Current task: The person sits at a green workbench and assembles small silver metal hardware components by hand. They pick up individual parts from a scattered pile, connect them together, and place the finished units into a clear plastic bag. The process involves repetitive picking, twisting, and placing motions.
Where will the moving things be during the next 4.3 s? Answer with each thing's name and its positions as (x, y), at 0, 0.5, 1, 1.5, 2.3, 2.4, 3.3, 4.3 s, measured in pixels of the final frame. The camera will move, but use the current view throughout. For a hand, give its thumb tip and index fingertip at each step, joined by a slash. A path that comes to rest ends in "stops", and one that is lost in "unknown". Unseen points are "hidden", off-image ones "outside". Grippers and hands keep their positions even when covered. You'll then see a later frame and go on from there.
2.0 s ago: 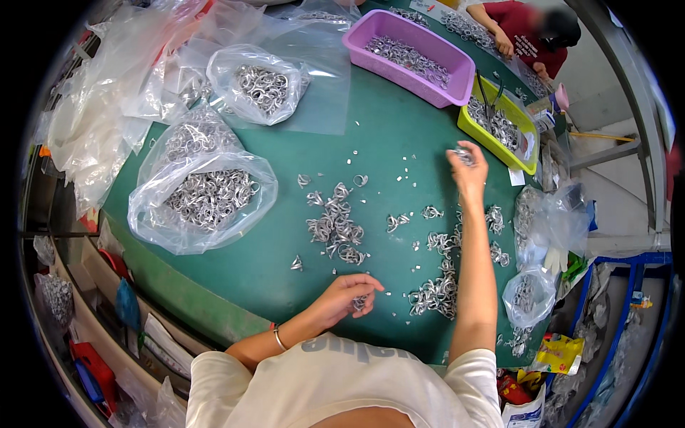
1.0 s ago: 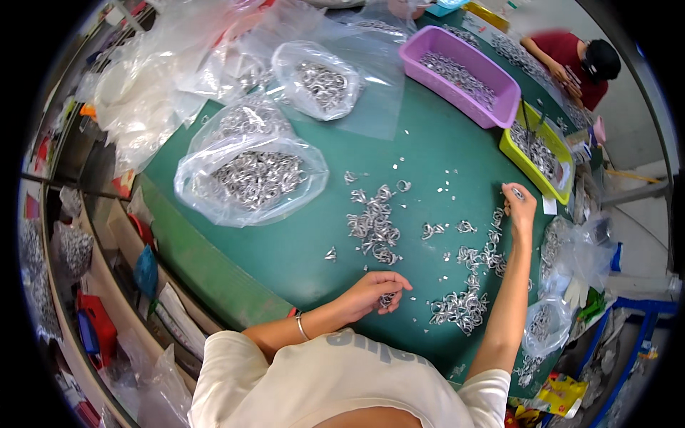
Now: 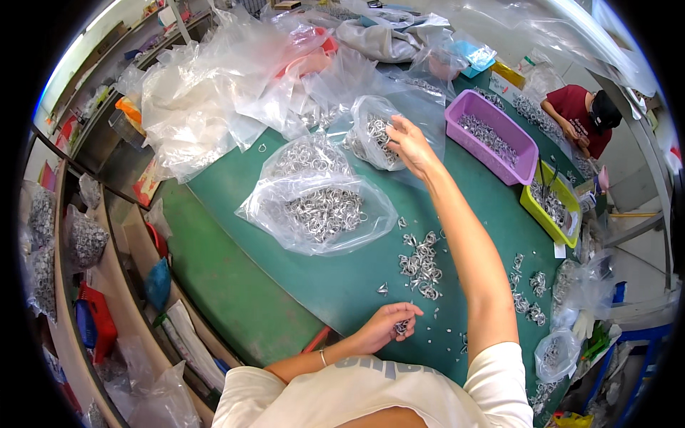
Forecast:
small clear plastic bag of silver rings: (376, 133) (387, 133) (394, 134) stops
handful of silver rings: (401, 326) (404, 328) (401, 331) (390, 330) (440, 329) (439, 322) hidden (426, 335)
pile of silver rings: hidden hidden hidden (480, 340) (465, 307) (458, 305) stops
left hand: (413, 312)/(422, 315) (415, 314)/(424, 317) (413, 314)/(421, 317) (404, 311)/(406, 322) (445, 331)/(457, 319) (444, 325)/(456, 313) (442, 345)/(446, 340) (438, 337)/(445, 330)
right hand: (386, 128)/(391, 119) (406, 156)/(407, 161) (415, 157)/(412, 164) (481, 331)/(489, 316) (486, 314)/(490, 310) (509, 316)/(512, 310) (470, 349)/(473, 345) (448, 349)/(454, 340)

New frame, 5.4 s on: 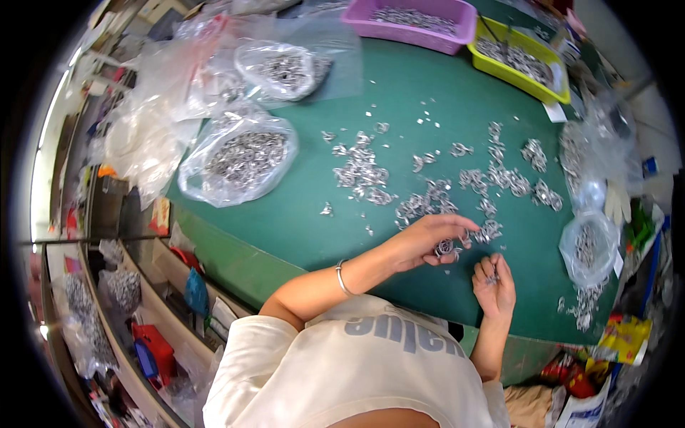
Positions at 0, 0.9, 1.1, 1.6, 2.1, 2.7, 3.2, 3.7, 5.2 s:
handful of silver rings: (444, 248) (367, 243) (370, 245) (389, 259) hidden hidden hidden hidden hidden
pile of silver rings: (428, 201) (428, 201) (428, 201) (428, 201) (428, 201) (423, 211) (425, 210) (425, 210) (417, 210)
handful of silver rings: hidden hidden hidden hidden hidden (383, 268) (380, 245) hidden (390, 246)
left hand: (458, 228)/(466, 234) (363, 215)/(383, 226) (367, 218)/(391, 226) (390, 232)/(408, 242) (234, 184)/(228, 169) (390, 246)/(404, 246) (393, 243)/(403, 230) (396, 227)/(399, 219) (403, 223)/(410, 234)
right hand: (503, 260)/(493, 260) (413, 250)/(416, 248) (414, 247)/(418, 243) (404, 260)/(400, 248) (457, 234)/(441, 220) (424, 234)/(426, 208) (487, 225)/(484, 215) (461, 245)/(469, 233) (425, 223)/(432, 199)

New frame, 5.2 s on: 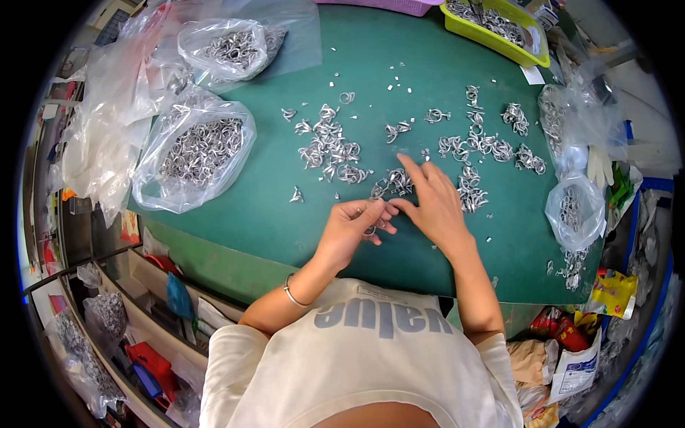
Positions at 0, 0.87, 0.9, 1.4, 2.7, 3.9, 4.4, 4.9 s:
handful of silver rings: (369, 228) (354, 206) (355, 208) (359, 202) (377, 235) (369, 225) (378, 229) (381, 251)
left hand: (381, 201)/(390, 212) (372, 202)/(378, 194) (371, 201)/(377, 193) (380, 199)/(385, 198) (384, 216)/(395, 215) (382, 214)/(392, 211) (383, 212)/(396, 208) (377, 213)/(402, 227)
right hand: (404, 198)/(410, 171) (435, 195)/(438, 178) (435, 195)/(438, 179) (447, 183)/(448, 190) (414, 223)/(414, 217) (426, 206)/(428, 210) (401, 224)/(401, 226) (384, 241)/(382, 225)

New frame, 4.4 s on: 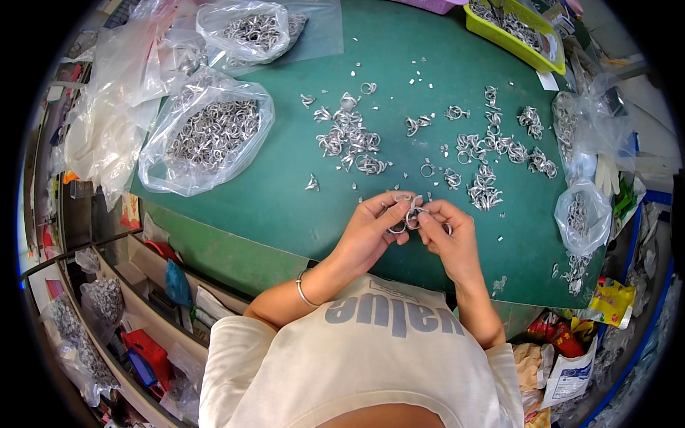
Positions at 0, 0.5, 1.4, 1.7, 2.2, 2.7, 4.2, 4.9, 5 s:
handful of silver rings: (396, 221) (396, 244) (299, 204) (306, 195) (345, 219) (356, 228) (261, 31) hidden hidden
left hand: (403, 204)/(415, 201) (394, 205)/(418, 221) (310, 197)/(303, 180) (321, 189)/(317, 182) (342, 188)/(362, 202) (358, 204)/(374, 220) (238, 14)/(259, 16) (344, 117)/(344, 85) (356, 155)/(352, 118)
right hand: (420, 217)/(418, 220) (403, 233)/(402, 217) (418, 167)/(419, 152) (364, 157)/(357, 147) (366, 183)/(370, 162) (406, 145)/(400, 140) (408, 179)/(411, 166) (450, 165)/(454, 153) (476, 170)/(484, 155)

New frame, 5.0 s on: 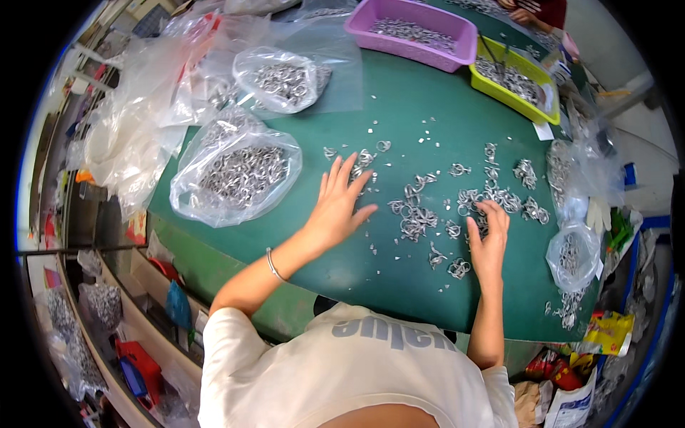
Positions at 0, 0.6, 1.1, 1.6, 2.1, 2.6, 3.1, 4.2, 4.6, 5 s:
tangled clump of silver rings: (524, 173) (524, 173) (524, 173) (524, 173) (517, 162) (489, 156) (511, 212) hidden hidden hidden
small bunch of silver rings: hidden hidden hidden hidden hidden hidden hidden (457, 267) (462, 267) (446, 292)
left hand: (369, 206)/(367, 172) (415, 240)/(423, 210) (395, 308)/(404, 297) unknown
right hand: (473, 220)/(480, 206) (495, 208)/(506, 194) (529, 228)/(526, 215) (508, 246)/(510, 228) (505, 176)/(523, 156) (485, 160)/(488, 148) (525, 220)/(511, 202) (461, 269)/(470, 260) (454, 263)/(450, 254) (444, 293)/(441, 278)

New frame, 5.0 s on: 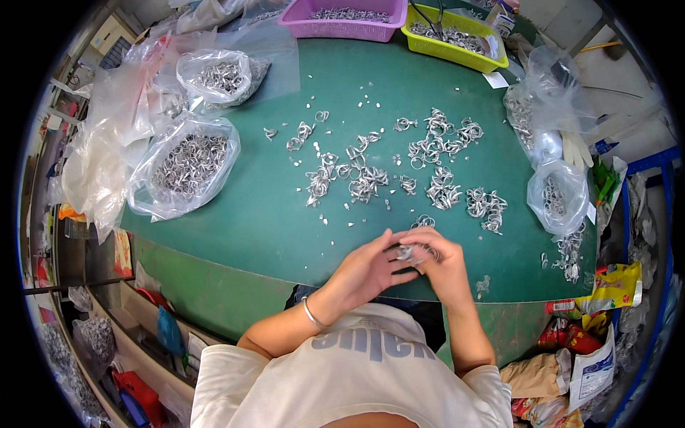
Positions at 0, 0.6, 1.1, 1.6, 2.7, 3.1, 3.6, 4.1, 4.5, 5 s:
small bunch of silver rings: (412, 253) (388, 267) (379, 274) (378, 275) (378, 256) (377, 267) stops
cluster of interlocked silver rings: hidden hidden hidden (453, 191) (415, 249) (416, 257) (420, 263) (419, 262) (421, 261) (414, 268)
left hand: (388, 233)/(417, 239) (399, 248)/(412, 243) (398, 257)/(412, 252) (397, 260)/(410, 258) (400, 254)/(403, 252) (400, 263)/(402, 261) (396, 266)/(401, 262) (391, 269)/(402, 265) (395, 269)/(402, 270) (398, 260)/(405, 259)
right hand: (409, 254)/(402, 237) (439, 207)/(443, 183) (460, 221)/(469, 214) (459, 194)/(462, 191) (420, 252)/(421, 246) (426, 255)/(425, 247) (427, 260)/(427, 250) (425, 261)/(424, 254) (428, 260)/(424, 245) (424, 266)/(422, 254)

